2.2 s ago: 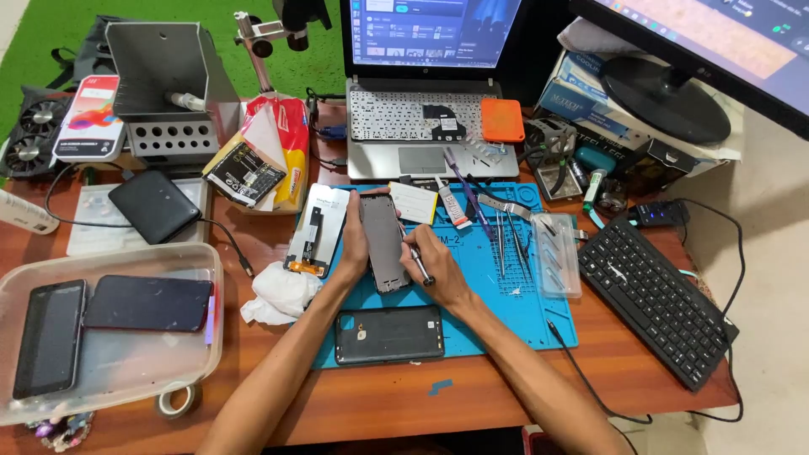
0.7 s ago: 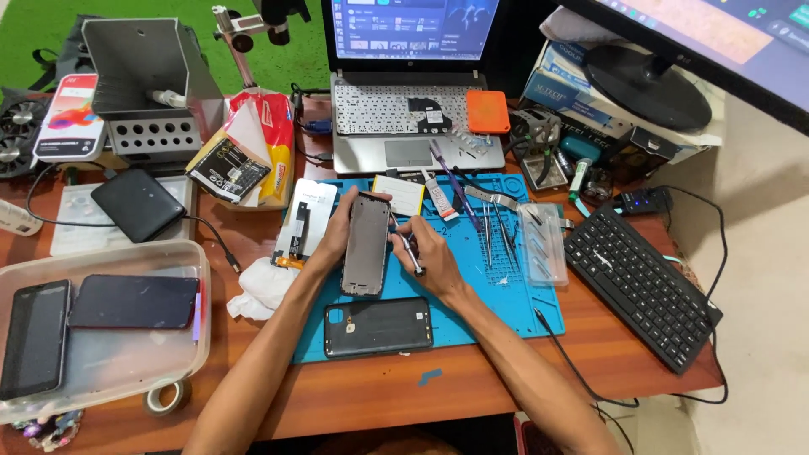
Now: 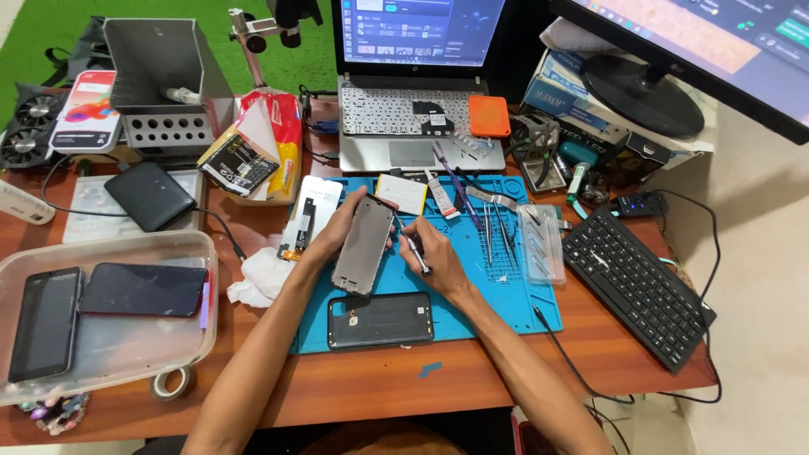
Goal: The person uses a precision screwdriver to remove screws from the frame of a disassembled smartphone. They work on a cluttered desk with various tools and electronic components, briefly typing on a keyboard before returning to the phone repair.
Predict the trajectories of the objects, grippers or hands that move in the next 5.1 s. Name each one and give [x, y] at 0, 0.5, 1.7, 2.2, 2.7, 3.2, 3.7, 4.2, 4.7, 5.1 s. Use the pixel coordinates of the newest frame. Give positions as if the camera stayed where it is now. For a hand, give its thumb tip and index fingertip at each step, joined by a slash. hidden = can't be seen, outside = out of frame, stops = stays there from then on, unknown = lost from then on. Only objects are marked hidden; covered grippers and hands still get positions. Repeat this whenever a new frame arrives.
precision screwdriver: [415, 250] [420, 248] [430, 241] stops
left hand: [363, 179]/[398, 210] [358, 178]/[397, 219] [358, 181]/[393, 227] stops

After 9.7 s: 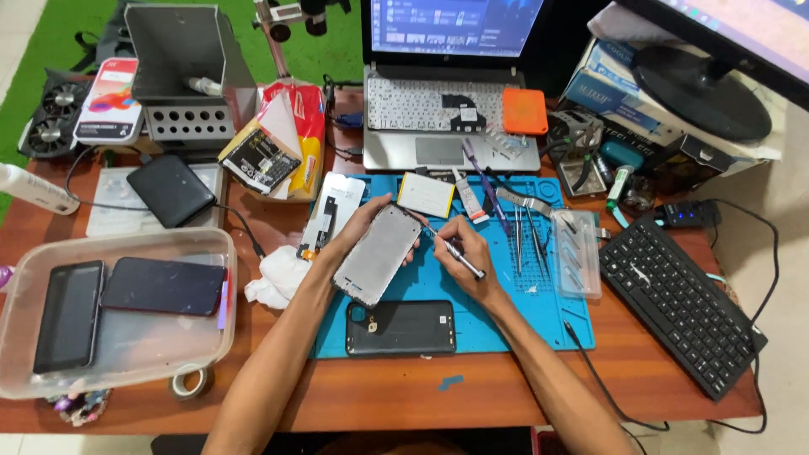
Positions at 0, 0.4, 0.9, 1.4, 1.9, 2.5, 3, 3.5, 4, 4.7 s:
gray smartphone frame: [377, 254] [380, 255] [378, 256] [377, 255] [380, 256] [371, 251] [374, 258] [387, 274] [407, 244] [380, 193]
precision screwdriver: [459, 255] [456, 250] [460, 256] [460, 256] [460, 253] [467, 248] [442, 245] [444, 248] stops
left hand: [393, 188]/[423, 237] [393, 190]/[424, 236] [394, 189]/[426, 236] [392, 189]/[425, 233] [393, 191]/[426, 234] [389, 192]/[426, 215] [386, 189]/[423, 225] [413, 206]/[443, 255] [388, 186]/[444, 212] [395, 186]/[387, 175]
right hand: [435, 239]/[442, 240] [431, 236]/[436, 235] [436, 238]/[441, 239] [437, 239]/[442, 241] [432, 237]/[436, 238] [447, 227]/[451, 225] [450, 236]/[431, 230] [434, 237]/[426, 215] [460, 212]/[450, 221] [419, 169]/[435, 147]

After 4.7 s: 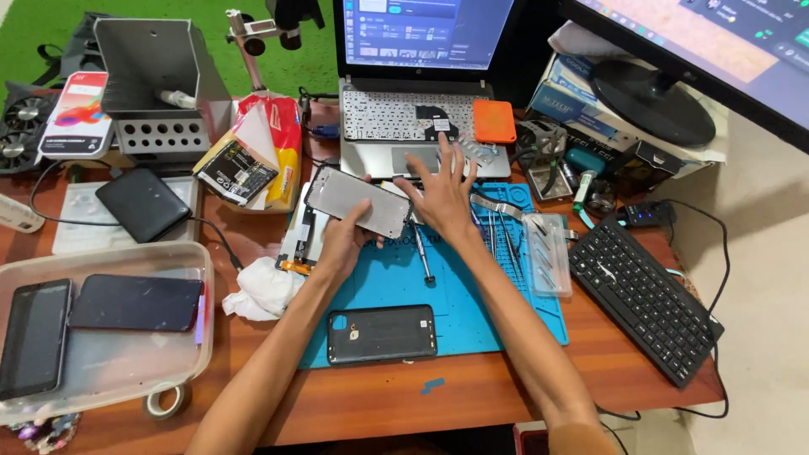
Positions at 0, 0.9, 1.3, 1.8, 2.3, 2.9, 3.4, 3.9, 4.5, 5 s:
precision screwdriver: [422, 255] [422, 255] [422, 255] [424, 239] [443, 231] [423, 261] [421, 262] stops
left hand: [372, 195]/[365, 184] [368, 197]/[369, 192] [363, 191]/[362, 197] [375, 204]/[374, 193] [374, 215]/[383, 195] [371, 221]/[379, 201] [372, 218]/[381, 199] [368, 219]/[379, 202] [379, 215]/[385, 215] [378, 221]/[376, 222]
right hand: [396, 178]/[410, 157] [405, 171]/[422, 144] [425, 221]/[432, 210] [411, 240]/[413, 228] [423, 230]/[421, 222] [409, 251]/[414, 245] [408, 251]/[410, 249] [405, 253]/[407, 254] stops

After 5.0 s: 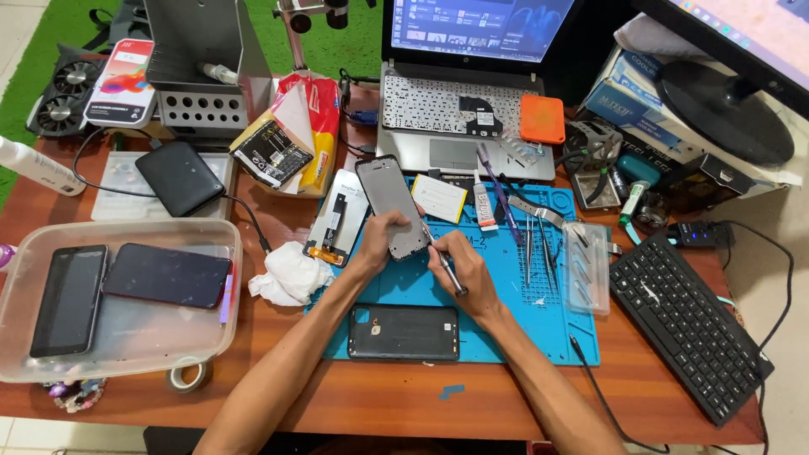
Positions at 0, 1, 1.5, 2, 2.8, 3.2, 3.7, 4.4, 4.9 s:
gray smartphone frame: [392, 207] [397, 213] [395, 214] [399, 218] [400, 229] [403, 231] stops
left hand: [410, 215]/[407, 216] [412, 203]/[408, 198] [409, 204]/[415, 195] [413, 204]/[411, 202] [415, 207]/[401, 179] [411, 207]/[399, 182] [406, 212]/[395, 179] [410, 212]/[404, 182] [414, 215]/[407, 185]

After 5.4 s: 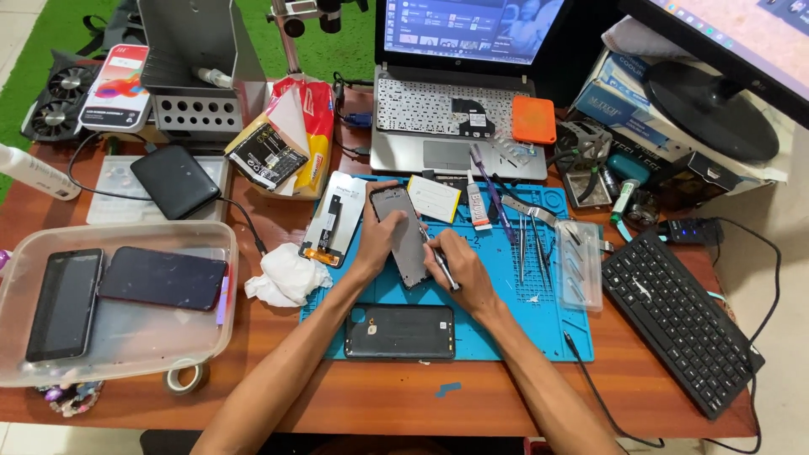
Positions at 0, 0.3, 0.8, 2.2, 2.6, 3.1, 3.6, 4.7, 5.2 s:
gray smartphone frame: [402, 235] [403, 236] [403, 237] [416, 255] [414, 254] [417, 257] stops
left hand: [416, 213]/[410, 187] [413, 213]/[410, 188] [414, 211]/[409, 187] [413, 223]/[412, 207] [413, 223]/[415, 206] [409, 224]/[410, 209] stops

